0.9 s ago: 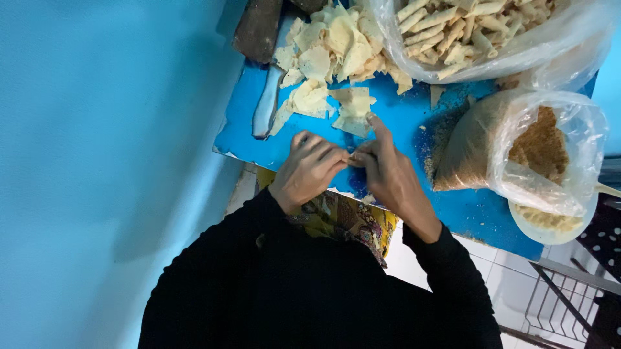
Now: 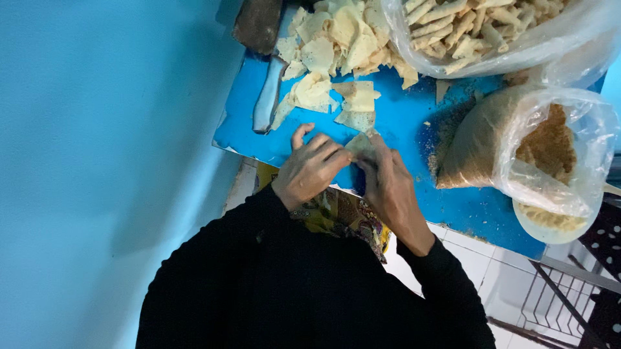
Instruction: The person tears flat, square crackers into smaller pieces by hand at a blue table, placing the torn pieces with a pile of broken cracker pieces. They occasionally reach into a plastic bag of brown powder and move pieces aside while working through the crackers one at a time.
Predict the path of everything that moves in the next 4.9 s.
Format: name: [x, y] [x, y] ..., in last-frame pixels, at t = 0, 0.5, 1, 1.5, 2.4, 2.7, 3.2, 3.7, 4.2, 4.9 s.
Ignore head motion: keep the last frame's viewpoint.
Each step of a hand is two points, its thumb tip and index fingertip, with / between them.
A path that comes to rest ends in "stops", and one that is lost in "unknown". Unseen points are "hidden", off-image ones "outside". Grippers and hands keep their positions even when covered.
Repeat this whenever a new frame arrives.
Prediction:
left hand: [346, 162]/[346, 159] [345, 159]/[349, 157] [344, 169]/[351, 159] [346, 158]/[345, 159] [345, 170]/[351, 161] [349, 164]/[352, 153] [344, 171]/[345, 165] [347, 172]/[353, 161] [350, 168]/[350, 148] [335, 145]/[335, 111]
right hand: [365, 165]/[374, 134] [362, 169]/[368, 138] [364, 162]/[367, 116] [372, 168]/[372, 143] [369, 161]/[380, 128] [373, 167]/[377, 142] [366, 172]/[379, 141] [367, 171]/[381, 147] [370, 178]/[372, 146] [376, 160]/[368, 129]

